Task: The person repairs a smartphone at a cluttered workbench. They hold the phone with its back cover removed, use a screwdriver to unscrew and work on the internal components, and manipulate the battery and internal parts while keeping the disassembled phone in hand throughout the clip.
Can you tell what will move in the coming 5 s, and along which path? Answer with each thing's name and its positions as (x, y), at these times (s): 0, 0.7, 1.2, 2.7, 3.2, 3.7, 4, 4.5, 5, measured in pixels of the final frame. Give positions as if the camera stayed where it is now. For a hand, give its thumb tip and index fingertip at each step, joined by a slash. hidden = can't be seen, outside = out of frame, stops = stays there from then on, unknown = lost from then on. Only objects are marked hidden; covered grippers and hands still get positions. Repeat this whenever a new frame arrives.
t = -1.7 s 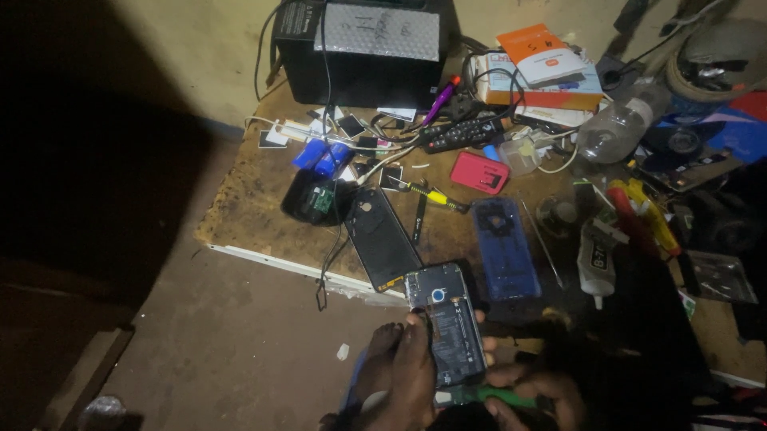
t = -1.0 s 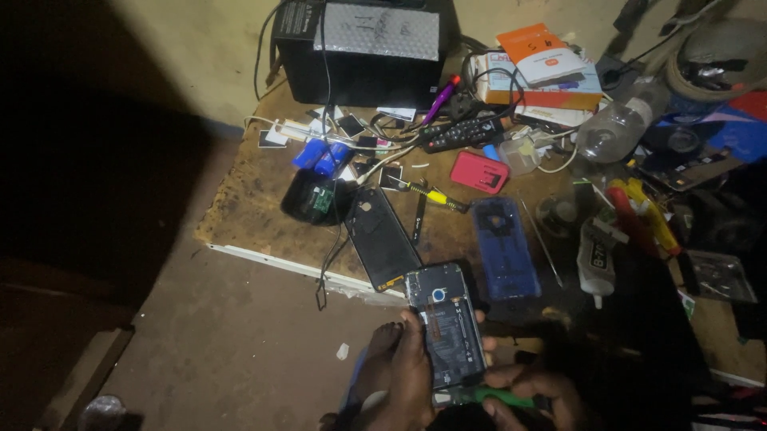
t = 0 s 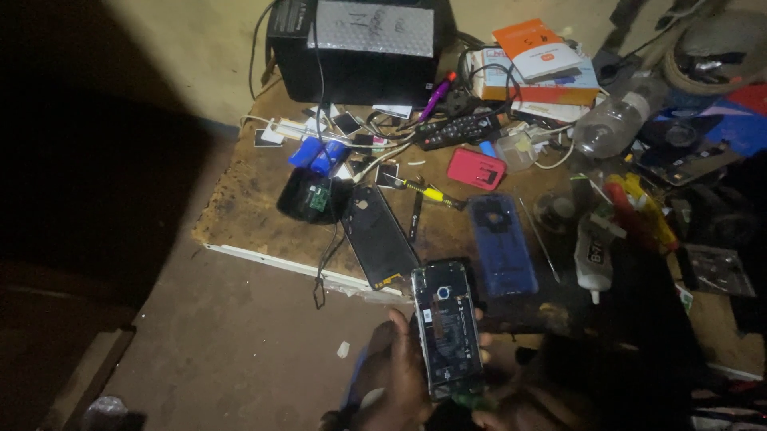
opened smartphone with exposed battery: (448, 332) (443, 330) (439, 326) (442, 327) (439, 329) (438, 327) (436, 319) (438, 310) (434, 304)
green-handled screwdriver: (475, 401) (476, 397) (476, 395) hidden hidden (532, 336) (558, 275) (548, 279) (547, 284)
left hand: (390, 314)/(478, 315) (386, 312)/(468, 313) (378, 305)/(469, 312) (386, 306)/(471, 315) (392, 306)/(463, 307) (401, 306)/(468, 311) (396, 302)/(449, 287) (403, 297)/(453, 281) (405, 298)/(451, 282)
right hand: outside (481, 387)/(453, 400) (459, 397)/(450, 383) (449, 412)/(436, 401) (451, 413)/(442, 397) (528, 348)/(527, 331) (559, 279)/(570, 273) (546, 288)/(553, 275) (545, 296)/(553, 282)

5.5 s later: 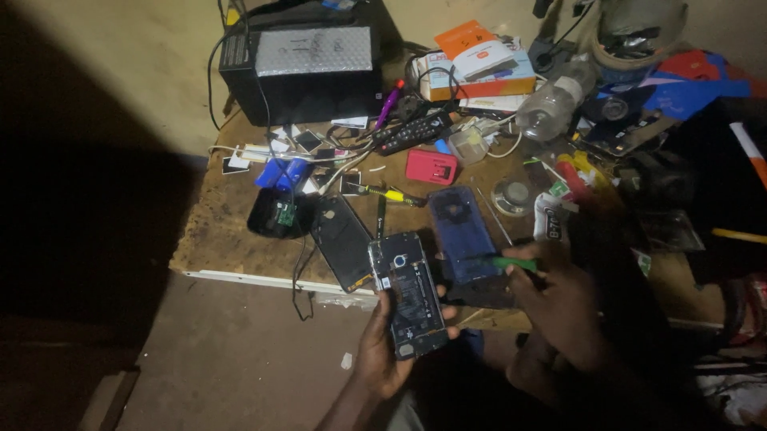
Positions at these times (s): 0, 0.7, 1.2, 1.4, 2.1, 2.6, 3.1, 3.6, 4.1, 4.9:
green-handled screwdriver: (508, 262) (489, 334) (487, 335) (484, 335) (478, 344) (467, 343) (456, 343) (460, 341) stops
left hand: (380, 291)/(425, 277) (416, 330)/(423, 281) (416, 331)/(420, 278) (417, 329)/(423, 280) (402, 299)/(421, 277) (386, 298)/(428, 289) (382, 297)/(426, 285) (384, 296)/(428, 286) stops
right hand: (513, 274)/(512, 255) (495, 350)/(503, 330) (493, 345)/(502, 329) (491, 346)/(499, 330) (487, 357)/(488, 343) (455, 350)/(444, 327) (457, 350)/(443, 332) (465, 351)/(443, 332) (458, 350)/(443, 323) (449, 341)/(444, 339)

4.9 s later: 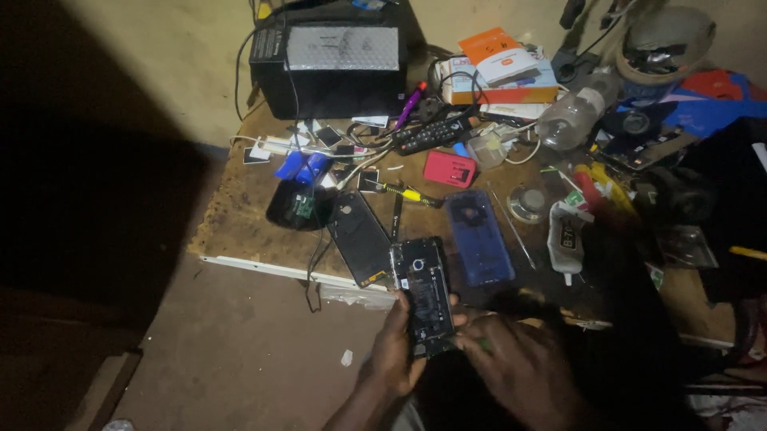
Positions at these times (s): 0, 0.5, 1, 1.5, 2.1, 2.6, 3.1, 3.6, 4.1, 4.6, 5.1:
green-handled screwdriver: (477, 342) (470, 342) (472, 342) (490, 332) (532, 274) stops
left hand: (397, 293)/(442, 291) (397, 293)/(438, 285) (397, 294)/(440, 288) (401, 294)/(436, 286) (438, 322)/(437, 282) (439, 321)/(440, 284) (435, 330)/(438, 283) stops
right hand: (463, 340)/(458, 337) (467, 346)/(459, 326) (458, 342)/(462, 330) (476, 343)/(477, 326) (530, 286)/(530, 269) (530, 284)/(534, 269) (532, 281)/(536, 266) (530, 282)/(534, 266) (529, 283)/(533, 267) (531, 280)/(535, 265) (531, 280)/(539, 263)

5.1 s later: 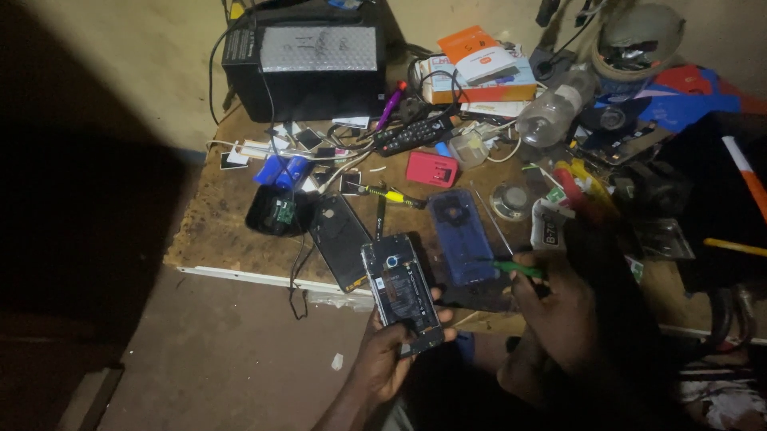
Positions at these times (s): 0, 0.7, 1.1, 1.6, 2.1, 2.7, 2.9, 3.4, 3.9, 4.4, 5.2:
opened smartphone with exposed battery: (403, 293) (403, 294) (402, 294) (402, 294) (399, 293) (418, 307) (431, 317) (441, 328) (438, 350) stops
green-handled screwdriver: (515, 268) (513, 267) (506, 267) (510, 264) (508, 290) (501, 306) (505, 301) (507, 302) (500, 316) stops
left hand: (421, 333)/(421, 285) (421, 333)/(423, 285) (422, 329)/(419, 280) (426, 330)/(421, 283) (417, 327)/(419, 282) (411, 321)/(448, 306) (414, 324)/(454, 308) (425, 324)/(443, 311) (414, 308)/(442, 320) (423, 316)/(442, 313) (435, 332)/(444, 320)
right hand: (515, 279)/(522, 261) (516, 280)/(522, 262) (499, 272)/(504, 265) (507, 270)/(508, 261) (512, 287)/(518, 283) (516, 304)/(519, 302) (521, 300)/(525, 295) (524, 297)/(528, 295) (515, 308)/(522, 301) (510, 308)/(523, 302) (510, 315)/(522, 304)

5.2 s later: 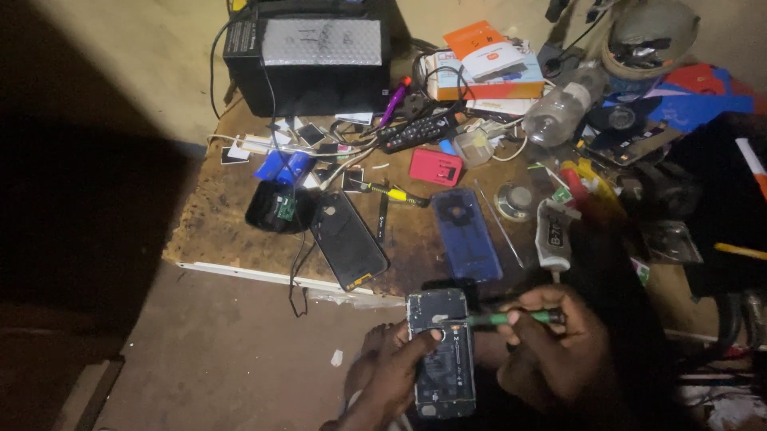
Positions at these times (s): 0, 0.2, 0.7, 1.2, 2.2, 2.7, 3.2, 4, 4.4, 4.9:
right hand: (513, 317)/(526, 305) (510, 316)/(519, 307) (512, 318)/(522, 306) (507, 317)/(514, 309) (505, 334)/(511, 317) (505, 331)/(513, 318) (504, 335)/(512, 318) (507, 330)/(516, 315) stops

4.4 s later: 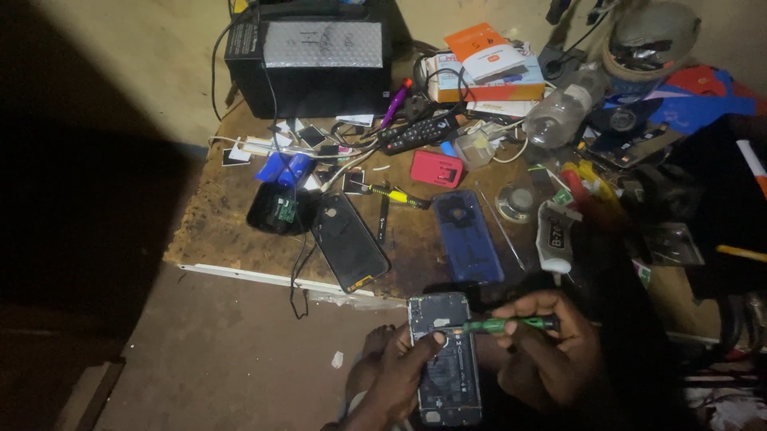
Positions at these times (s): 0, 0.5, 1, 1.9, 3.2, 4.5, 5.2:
green-handled screwdriver: (499, 326) (501, 325) (502, 326) (501, 328) (502, 329) (493, 350) (487, 351)
right hand: (508, 324)/(515, 314) (509, 328)/(517, 311) (511, 329)/(518, 314) (508, 333)/(514, 317) (511, 328)/(516, 319) (510, 364)/(496, 347) (494, 354)/(474, 343)

